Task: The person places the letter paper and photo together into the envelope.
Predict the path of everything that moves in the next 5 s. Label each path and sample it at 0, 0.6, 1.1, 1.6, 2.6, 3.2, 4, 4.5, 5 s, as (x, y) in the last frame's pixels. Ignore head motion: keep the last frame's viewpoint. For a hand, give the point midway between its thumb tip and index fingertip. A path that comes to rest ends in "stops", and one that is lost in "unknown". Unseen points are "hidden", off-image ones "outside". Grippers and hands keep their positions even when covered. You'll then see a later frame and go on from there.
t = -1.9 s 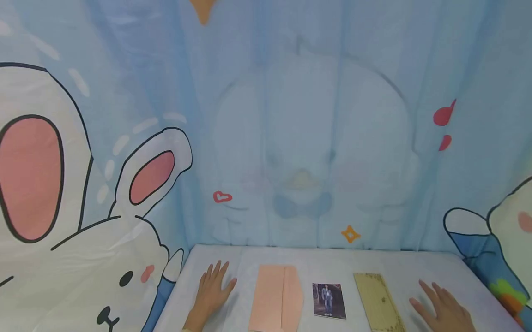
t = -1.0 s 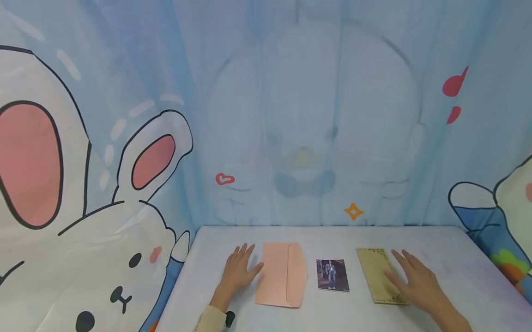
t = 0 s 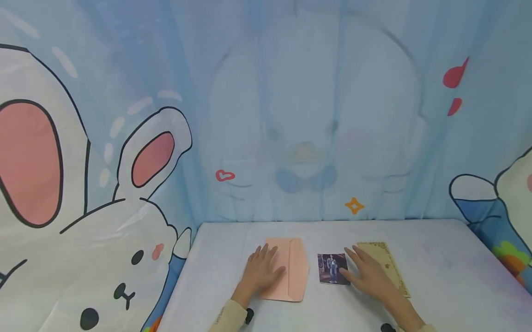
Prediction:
left hand: (294, 253) (300, 256) (303, 256) (306, 257) (305, 264) stops
right hand: (355, 256) (328, 262) (312, 265) stops

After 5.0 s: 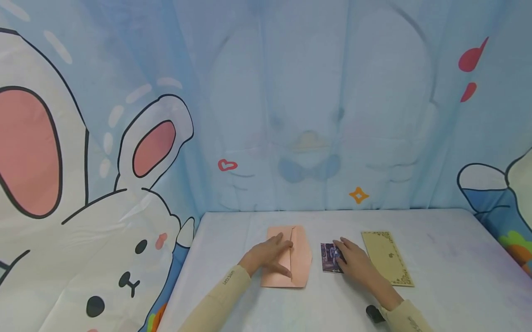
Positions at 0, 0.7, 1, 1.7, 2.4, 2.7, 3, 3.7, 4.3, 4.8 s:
small dark photo: (337, 258) (336, 258) (337, 258) (336, 258) (336, 260) (336, 261) (333, 259) (325, 258) (318, 259) (312, 259)
right hand: (348, 247) (359, 249) (358, 247) (356, 247) (358, 246) (359, 246) (356, 245) (348, 244) (341, 244) (334, 244)

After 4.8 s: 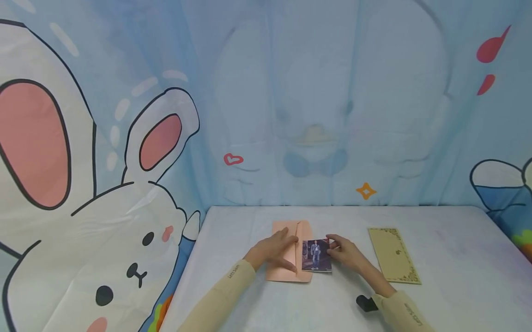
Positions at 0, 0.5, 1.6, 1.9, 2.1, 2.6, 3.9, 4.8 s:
small dark photo: (317, 255) (312, 255) (303, 254) (302, 255) (302, 254) (300, 255) (297, 254) hidden
right hand: (339, 241) (335, 240) (324, 240) (322, 239) (320, 239) (317, 240) (310, 242) (322, 242)

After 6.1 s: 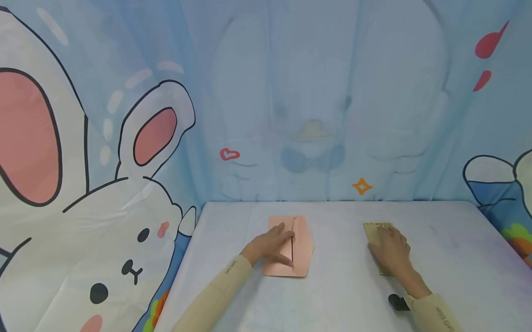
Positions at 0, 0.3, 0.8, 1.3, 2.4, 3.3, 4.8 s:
tan decorated letter paper: (388, 249) (388, 249) (388, 249) (388, 249) (389, 250) (391, 250) (361, 247)
right hand: (385, 234) (392, 235) (395, 237) (400, 236) (412, 237) (415, 237) (384, 234)

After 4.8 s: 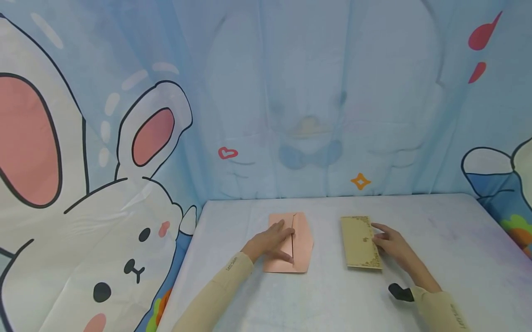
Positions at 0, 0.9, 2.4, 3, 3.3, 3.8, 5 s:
tan decorated letter paper: (361, 242) (346, 241) (324, 241) (313, 241) (310, 240) (306, 239) (301, 239)
right hand: (383, 229) (369, 227) (346, 226) (337, 225) (333, 225) (330, 224) (323, 225)

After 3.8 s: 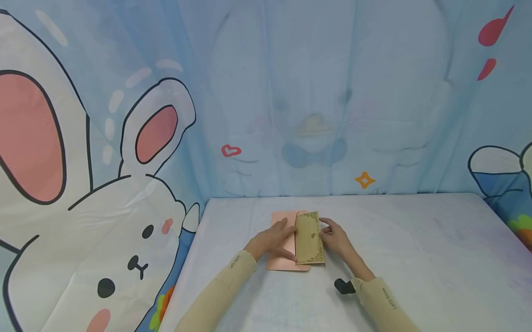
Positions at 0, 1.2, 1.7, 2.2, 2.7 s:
tan decorated letter paper: (308, 238) (303, 237) (301, 238) (298, 239) (297, 240)
right hand: (333, 223) (326, 224) (320, 226) (314, 228) (311, 226)

